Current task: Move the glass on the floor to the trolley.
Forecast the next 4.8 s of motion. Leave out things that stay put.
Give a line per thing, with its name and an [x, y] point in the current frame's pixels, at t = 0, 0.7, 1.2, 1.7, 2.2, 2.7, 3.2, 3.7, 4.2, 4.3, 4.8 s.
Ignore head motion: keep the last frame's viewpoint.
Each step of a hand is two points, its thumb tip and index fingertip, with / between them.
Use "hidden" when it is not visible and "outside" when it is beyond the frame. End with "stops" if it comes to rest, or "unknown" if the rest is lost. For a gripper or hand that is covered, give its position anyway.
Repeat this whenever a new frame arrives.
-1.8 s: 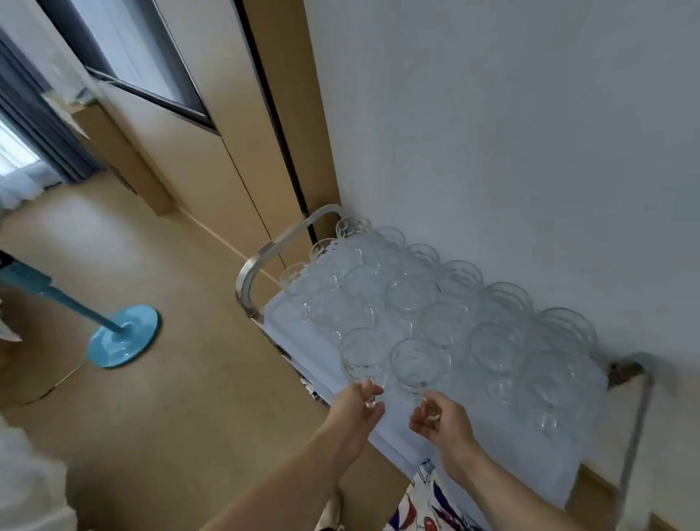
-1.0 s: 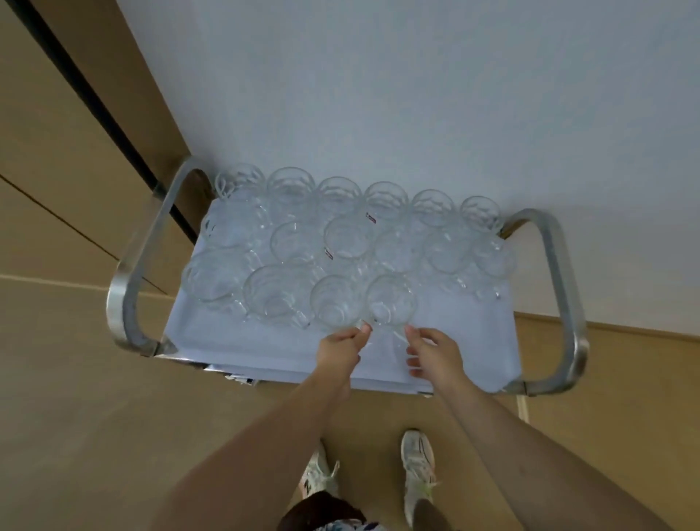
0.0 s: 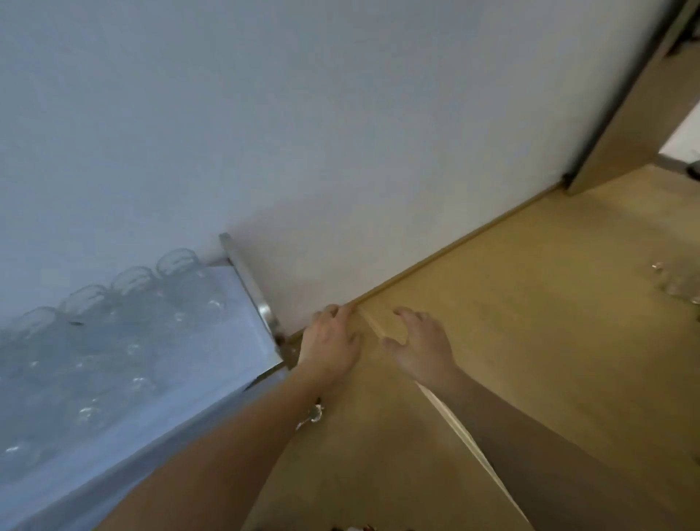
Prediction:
left hand: [359, 327]/[352, 306] [595, 278]/[593, 257] [623, 226]/[621, 214] [688, 199]/[679, 189] outside outside outside outside [676, 265]/[663, 268] [674, 265]/[662, 269] [674, 262]/[672, 263]
right hand: [381, 337]/[395, 310] [604, 296]/[638, 287] [626, 253]/[658, 254] [697, 222]/outside outside outside outside outside [685, 286]/[696, 290] [683, 286]/[693, 289] [678, 287]/[680, 287]

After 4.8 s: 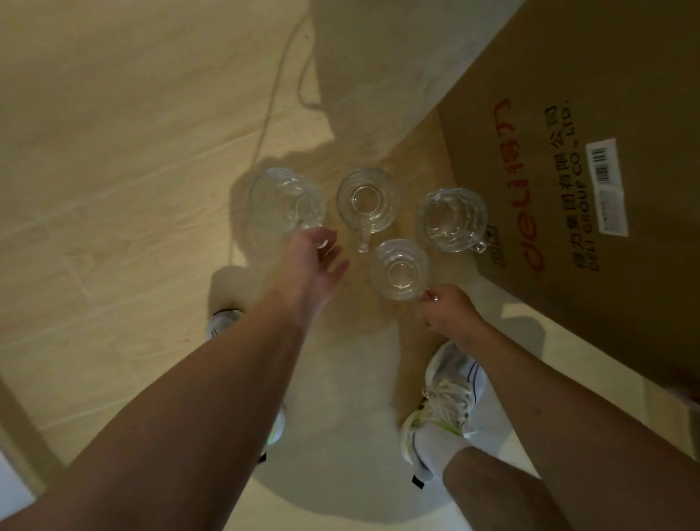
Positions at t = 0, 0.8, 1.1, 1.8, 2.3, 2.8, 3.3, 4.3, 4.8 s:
clear glass mug: [287, 205] hidden hidden hidden hidden hidden hidden hidden outside
clear glass mug: [399, 269] hidden hidden hidden hidden hidden hidden outside outside

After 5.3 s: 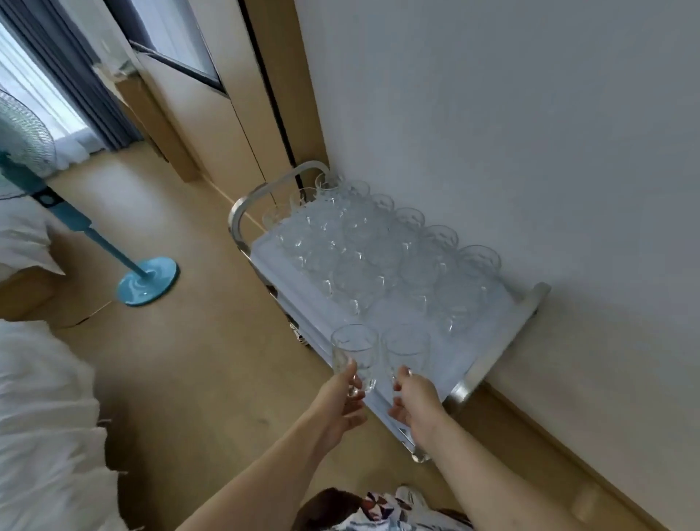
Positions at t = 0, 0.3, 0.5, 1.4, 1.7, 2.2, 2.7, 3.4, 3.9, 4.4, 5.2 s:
clear glass mug: [355, 355] [366, 332] [375, 322] [390, 303] [390, 303] [390, 303] hidden hidden hidden hidden hidden
clear glass mug: [406, 354] [416, 344] [423, 348] [430, 332] [429, 328] [429, 328] hidden hidden hidden hidden hidden
left hand: [357, 361]/[361, 386] [366, 352]/[370, 368] [373, 349]/[378, 361] [381, 341]/[376, 349] [406, 348]/[407, 343] outside unknown
right hand: [403, 367]/[391, 385] [416, 366]/[401, 375] [416, 370]/[402, 376] [404, 352]/[428, 364] [426, 367]/[448, 364] outside unknown

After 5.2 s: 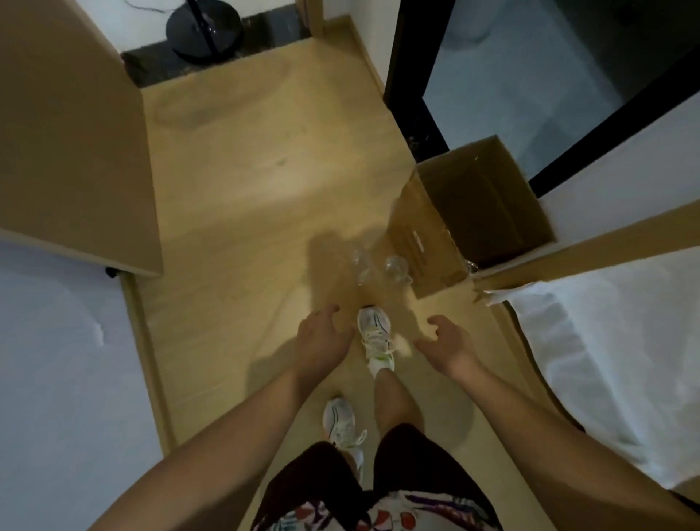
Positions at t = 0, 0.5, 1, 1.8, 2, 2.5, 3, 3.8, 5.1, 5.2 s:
clear glass mug: [360, 264] [360, 264] [360, 264] [335, 239] [305, 204] outside hidden hidden hidden hidden
clear glass mug: [397, 269] [397, 269] [397, 269] [390, 243] [370, 207] [135, 65] hidden hidden hidden hidden
left hand: [354, 323]/[337, 306] [367, 277]/[356, 275] [368, 277]/[362, 277] [341, 245]/[346, 251] [310, 210]/[318, 216] outside unknown
right hand: [412, 337]/[431, 320] [397, 282]/[411, 278] [394, 287]/[406, 278] [384, 261]/[385, 262] [365, 225]/[368, 228] [137, 111]/[160, 129] unknown

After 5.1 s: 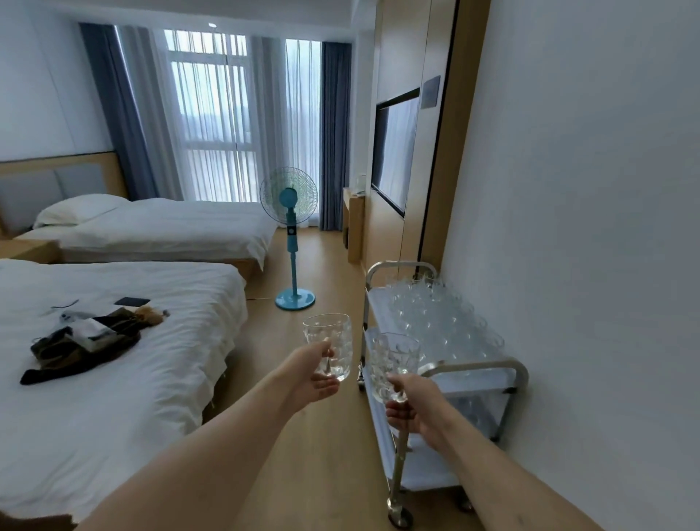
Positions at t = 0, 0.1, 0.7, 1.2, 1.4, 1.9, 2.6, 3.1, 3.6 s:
clear glass mug: [327, 345] [326, 330] [321, 282] [331, 275] [339, 273] [367, 273] [381, 283] stops
clear glass mug: [394, 365] [386, 346] [357, 301] [361, 287] [365, 283] [377, 285] [383, 292] stops
left hand: [334, 346]/[337, 362] [332, 330]/[333, 345] [323, 282]/[323, 290] [331, 274]/[330, 282] [340, 275]/[338, 280] [358, 281]/[363, 283] [373, 290]/[373, 293] stops
right hand: [390, 381]/[387, 391] [381, 359]/[379, 370] [351, 307]/[351, 313] [355, 289]/[354, 296] [363, 284]/[358, 292] [375, 291]/[369, 295] [379, 297]/[375, 298] [385, 296]/[382, 299] [386, 294]/[387, 300]

